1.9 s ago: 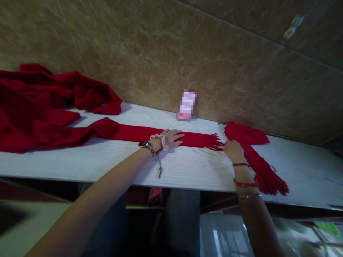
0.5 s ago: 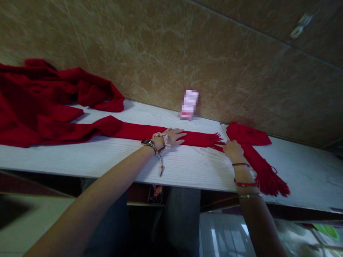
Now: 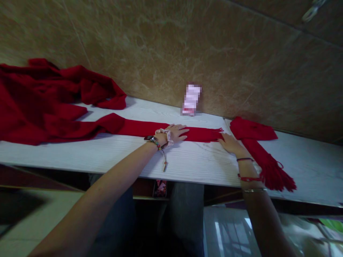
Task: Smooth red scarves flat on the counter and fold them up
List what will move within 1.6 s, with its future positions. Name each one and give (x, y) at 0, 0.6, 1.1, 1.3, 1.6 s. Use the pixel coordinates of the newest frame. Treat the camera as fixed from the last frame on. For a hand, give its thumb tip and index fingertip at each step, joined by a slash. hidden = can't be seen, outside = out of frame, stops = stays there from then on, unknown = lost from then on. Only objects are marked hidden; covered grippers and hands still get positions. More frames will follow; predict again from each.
right hand: (215, 139)/(217, 134) (209, 139)/(207, 133) (213, 139)/(209, 132) (215, 135)/(213, 126) (200, 144)/(195, 136)

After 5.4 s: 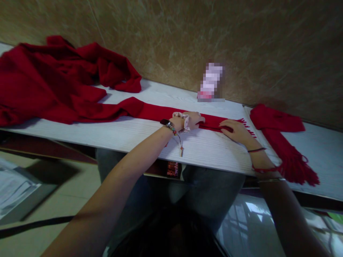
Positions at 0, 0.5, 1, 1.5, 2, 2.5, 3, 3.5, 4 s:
red fringed scarf: (154, 112) (153, 112) (153, 113) (155, 114) (154, 113) (152, 113) (152, 113) (149, 113) (146, 110)
right hand: (221, 129)/(217, 127) (220, 131)/(213, 128) (220, 131)/(216, 131) (218, 122)/(217, 113) (228, 126)/(228, 120) (218, 127)/(216, 119) (207, 125)/(204, 117) (199, 119)/(197, 109) (202, 126)/(198, 116)

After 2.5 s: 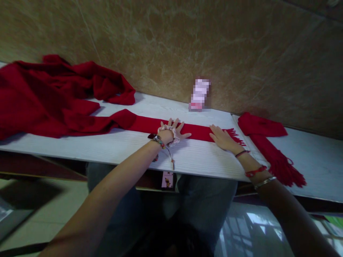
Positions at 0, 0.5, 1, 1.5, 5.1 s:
left hand: (188, 135)/(184, 123) (188, 133)/(185, 123) (177, 128)/(177, 121) (177, 128)/(179, 121) (169, 131)/(172, 122)
right hand: (210, 135)/(208, 127) (199, 134)/(196, 126) (192, 128)/(189, 119) (195, 135)/(191, 126) (183, 138)/(179, 128)

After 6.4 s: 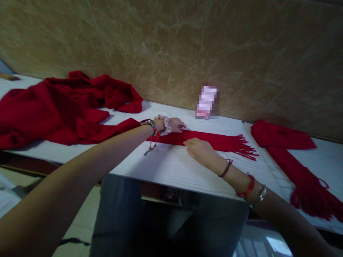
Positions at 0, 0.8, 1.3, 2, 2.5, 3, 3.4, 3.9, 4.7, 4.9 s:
red fringed scarf: (163, 138) (171, 139) (173, 138) (175, 133) (180, 132) (178, 137) (179, 133) (181, 125) (180, 131) (180, 133)
right hand: (188, 150)/(185, 148) (197, 146)/(187, 143) (195, 143)/(192, 142) (208, 127)/(208, 116) (208, 119)/(213, 111) (199, 143)/(201, 131) (218, 128)/(210, 120) (224, 111)/(222, 102) (217, 117)/(215, 113) (219, 114)/(216, 113)

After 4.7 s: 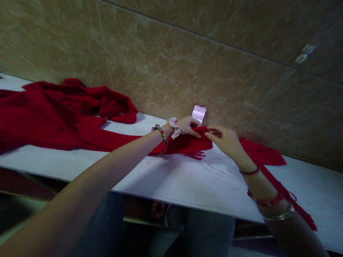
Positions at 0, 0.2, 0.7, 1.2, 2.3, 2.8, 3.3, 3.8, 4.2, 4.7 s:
red fringed scarf: (173, 145) (172, 147) (168, 140) (160, 152) (134, 145) (131, 143) (131, 145) (129, 146) (131, 146) (133, 145)
left hand: (202, 139)/(195, 134) (200, 138)/(195, 135) (188, 139)/(191, 136) (189, 143)/(188, 139) unknown
right hand: (206, 134)/(205, 130) (208, 131)/(205, 130) (221, 132)/(218, 128) (215, 153)/(213, 152) (198, 162)/(193, 159) (198, 159)/(192, 154) (200, 162)/(193, 158) (197, 170)/(190, 161) (196, 155)/(194, 145) (194, 154)/(194, 146)

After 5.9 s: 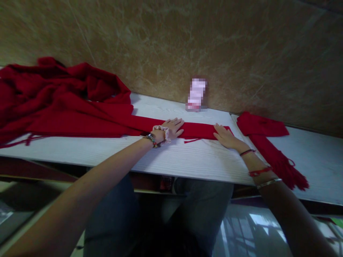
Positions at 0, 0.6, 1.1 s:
red fringed scarf: (140, 126) (144, 126) (148, 124)
left hand: (183, 131)/(184, 122) (180, 130)/(181, 122) (173, 127)/(175, 121)
right hand: (213, 134)/(212, 126) (190, 130)/(187, 122) (202, 132)/(198, 124)

